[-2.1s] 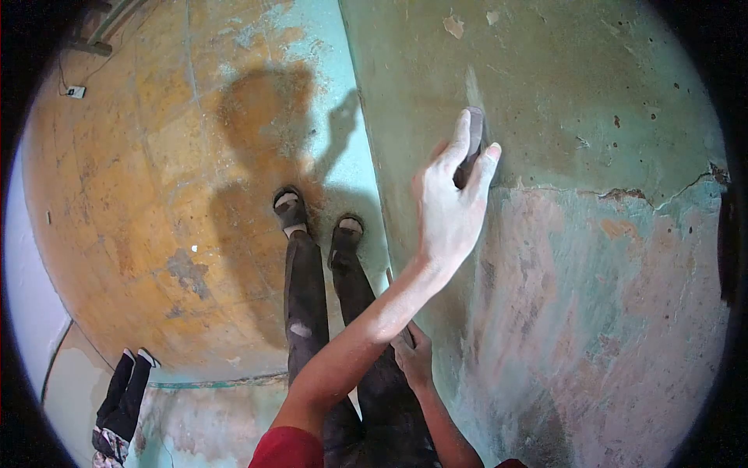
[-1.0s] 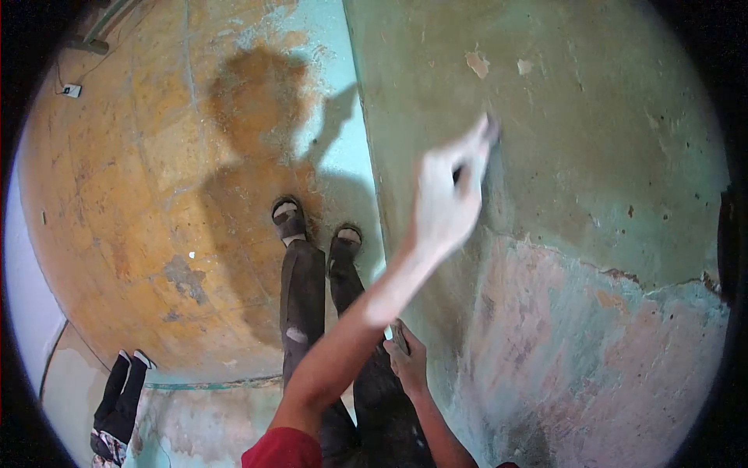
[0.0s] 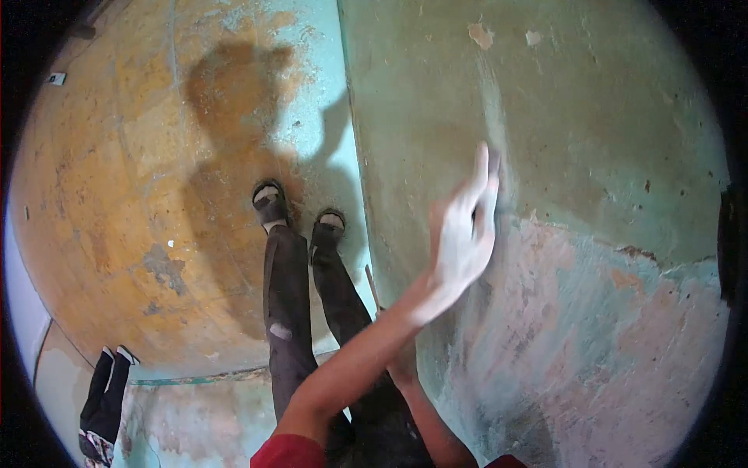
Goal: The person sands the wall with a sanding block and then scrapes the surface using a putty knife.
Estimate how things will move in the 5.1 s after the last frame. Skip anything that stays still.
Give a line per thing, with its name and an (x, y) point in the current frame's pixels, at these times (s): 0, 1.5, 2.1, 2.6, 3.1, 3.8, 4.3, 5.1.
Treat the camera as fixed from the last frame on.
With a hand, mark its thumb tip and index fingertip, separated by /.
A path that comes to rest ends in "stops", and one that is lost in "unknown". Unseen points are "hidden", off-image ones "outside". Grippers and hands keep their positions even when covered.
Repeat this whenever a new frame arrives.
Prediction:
rolled gray sandpaper block: (492, 172) (483, 230) (476, 291) (475, 250) (475, 299) (483, 281) (484, 183) (384, 278)
rusty putty knife: (378, 304) (372, 307) (374, 314) (373, 313) (375, 312) (371, 314) (367, 299) (436, 263)
left hand: (488, 199)/(481, 160) (475, 252)/(478, 223) (472, 284)/(476, 261) (472, 261)/(476, 239) (473, 288)/(479, 270) (483, 263)/(487, 239) (483, 190)/(481, 170) (377, 275)/(377, 271)
right hand: (372, 337)/(379, 316) (365, 328)/(374, 305) (366, 337)/(376, 316) (367, 333)/(376, 311) (368, 335)/(376, 310) (367, 334)/(371, 317) (368, 335)/(367, 322) (399, 289)/(409, 287)

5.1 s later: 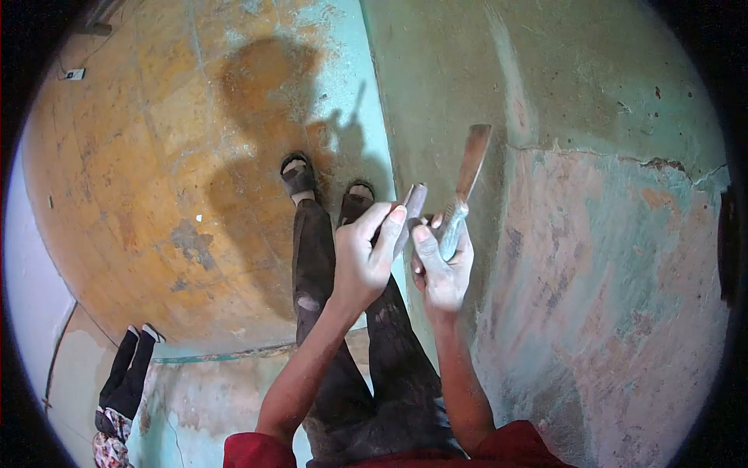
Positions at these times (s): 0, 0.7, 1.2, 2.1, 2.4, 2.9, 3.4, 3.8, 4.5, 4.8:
rolled gray sandpaper block: (408, 218) (422, 212) (386, 230) (410, 166) (469, 122) (517, 113) (517, 102) (521, 82) (523, 83) (527, 134)
rusty putty knife: (460, 201) (458, 197) (404, 187) (468, 228) (447, 253) (431, 281) (418, 241) (412, 245) (400, 251) (403, 258)
left hand: (400, 214)/(401, 213) (407, 223)/(402, 223) (390, 208)/(384, 218) (411, 169)/(418, 175) (461, 107)/(475, 130) (521, 116)/(510, 120) (505, 114)/(499, 71) (509, 52)/(495, 26) (510, 31)/(511, 48) (514, 105)/(514, 78)
right hand: (423, 228)/(434, 228) (412, 224)/(430, 209) (374, 259)/(403, 200) (412, 261)/(445, 222) (421, 273)/(431, 264) (412, 284)/(413, 274) (406, 282)/(404, 281) (400, 273)/(399, 279) (392, 275)/(392, 285) (395, 285)/(395, 279)

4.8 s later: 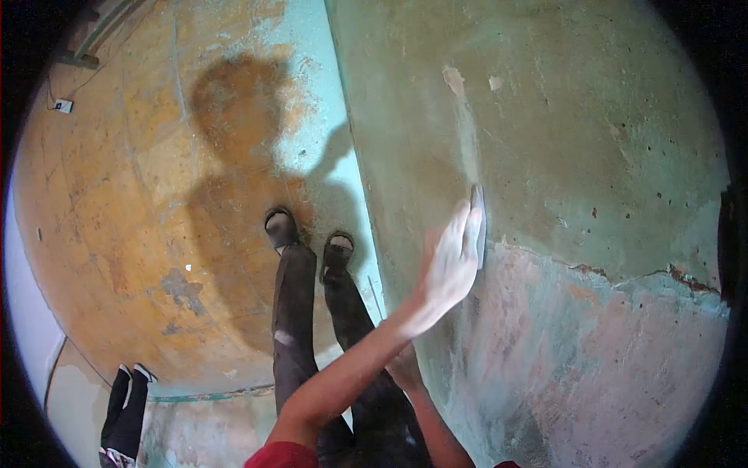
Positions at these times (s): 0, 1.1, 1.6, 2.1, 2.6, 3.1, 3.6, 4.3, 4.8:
rolled gray sandpaper block: (480, 226) (463, 205) (472, 205) (482, 216) (361, 216) (433, 222) (476, 231) (480, 167) (463, 151)
rusty putty knife: (382, 317) hidden (394, 350) (398, 351) (452, 283) (452, 261) (473, 212) (476, 145) (467, 128)
left hand: (471, 201)/(473, 172) (463, 224)/(463, 215) (471, 206)/(469, 215) (475, 186)/(470, 200) (362, 205)/(366, 213) (447, 225)/(447, 207) (481, 232)/(473, 187) (478, 190)/(469, 185) (460, 164)/(442, 178)
right hand: (376, 341)/(376, 334) (374, 354)/(377, 347) (379, 351)/(379, 343) (382, 351)/(386, 354) (445, 305)/(428, 292) (447, 282)/(426, 270) (437, 275)/(416, 264) (445, 240)/(426, 214) (425, 219)/(420, 202)

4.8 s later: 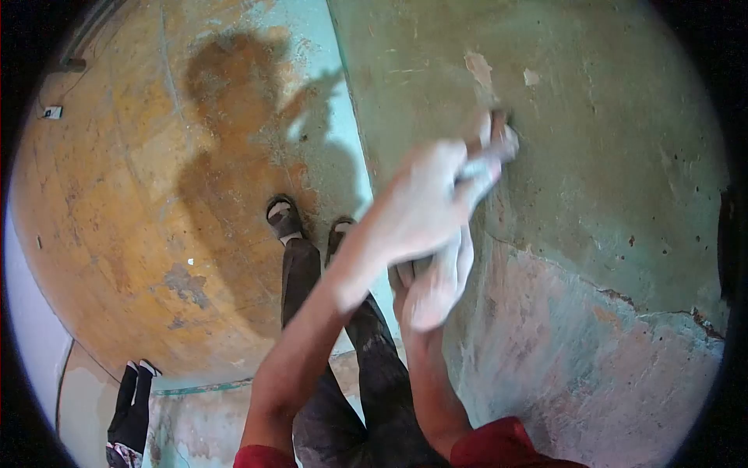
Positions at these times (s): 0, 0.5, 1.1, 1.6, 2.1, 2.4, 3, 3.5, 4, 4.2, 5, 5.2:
rolled gray sandpaper block: (491, 156) (498, 142) (477, 54) (449, 79) (427, 122) (475, 89) (474, 94) (464, 46) (482, 118) (475, 69) (483, 126) (489, 115)
rusty putty knife: (496, 129) (503, 112) (485, 25) (452, 136) (474, 143) (484, 59) (489, 63) (487, 20) (500, 81) (495, 39) (509, 92) (518, 95)
left hand: (489, 171)/(466, 183) (506, 148)/(471, 156) (488, 76)/(457, 93) (466, 100)/(436, 114) (452, 144)/(440, 112) (490, 101)/(459, 110) (488, 102)/(447, 124) (479, 77)/(447, 105) (501, 115)/(469, 141) (485, 97)/(448, 125) (500, 144)/(458, 166) (501, 137)/(453, 150)
right hand: (448, 231)/(440, 208) (465, 205)/(437, 185) (448, 126)/(417, 128) (446, 154)/(414, 163) (474, 175)/(441, 178) (462, 149)/(425, 144) (446, 150)/(415, 136) (448, 126)/(414, 116) (461, 168)/(428, 151) (443, 153)/(428, 133) (455, 198)/(435, 177) (440, 184)/(410, 166)

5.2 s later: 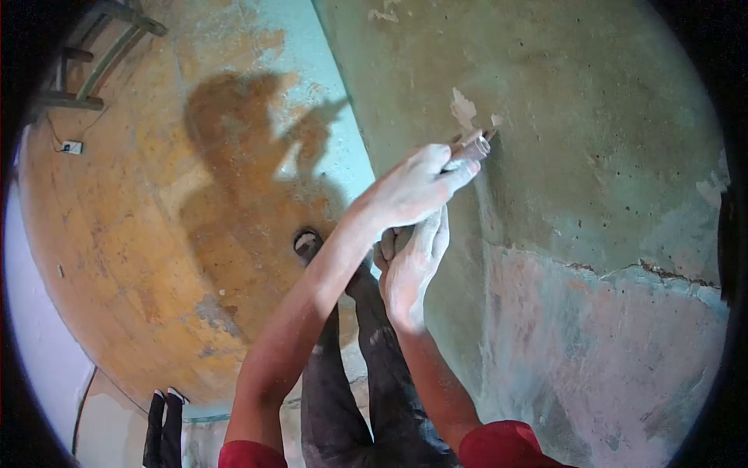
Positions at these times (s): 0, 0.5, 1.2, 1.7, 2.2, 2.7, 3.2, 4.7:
rolled gray sandpaper block: (467, 153) (501, 199) (490, 180) (499, 193) (485, 153) (495, 180) (482, 166) (486, 169)
rusty putty knife: (486, 136) (501, 164) (498, 152) (501, 158) (485, 125) (498, 147) (490, 141) (489, 144)
left hand: (476, 169)/(447, 181) (507, 204)/(484, 153) (486, 188)/(482, 151) (490, 205)/(484, 154) (477, 180)/(462, 178) (471, 192)/(471, 183) (473, 192)/(456, 192) (474, 195)/(461, 191)
right hand: (439, 206)/(418, 196) (476, 239)/(451, 226) (454, 231)/(436, 212) (463, 245)/(446, 229) (459, 215)/(445, 205) (467, 221)/(448, 205) (444, 231)/(426, 215) (453, 223)/(433, 211)

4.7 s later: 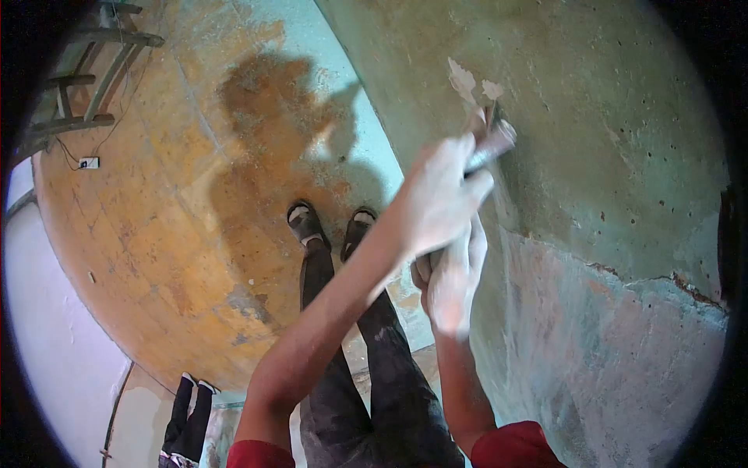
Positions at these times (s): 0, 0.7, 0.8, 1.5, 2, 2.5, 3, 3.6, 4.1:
rolled gray sandpaper block: (490, 146) (482, 129) (482, 134) (495, 148) (478, 108) (496, 159) (484, 135) (479, 123) (490, 139)
rusty putty knife: (492, 117) (484, 98) (485, 104) (499, 112) (478, 78) (496, 124) (486, 104) (482, 95) (491, 107)
left hand: (476, 179)/(463, 174) (471, 162)/(463, 159) (473, 167)/(466, 162) (481, 164)/(466, 162) (467, 146)/(457, 140) (476, 180)/(471, 140) (471, 168)/(460, 164) (469, 160)/(455, 160) (478, 160)/(465, 164)
right hand: (455, 211)/(437, 197) (452, 201)/(437, 186) (449, 208)/(441, 195) (451, 206)/(438, 185) (448, 181)/(428, 169) (449, 218)/(437, 200) (449, 209)/(433, 193) (440, 202)/(434, 189) (453, 196)/(433, 181)

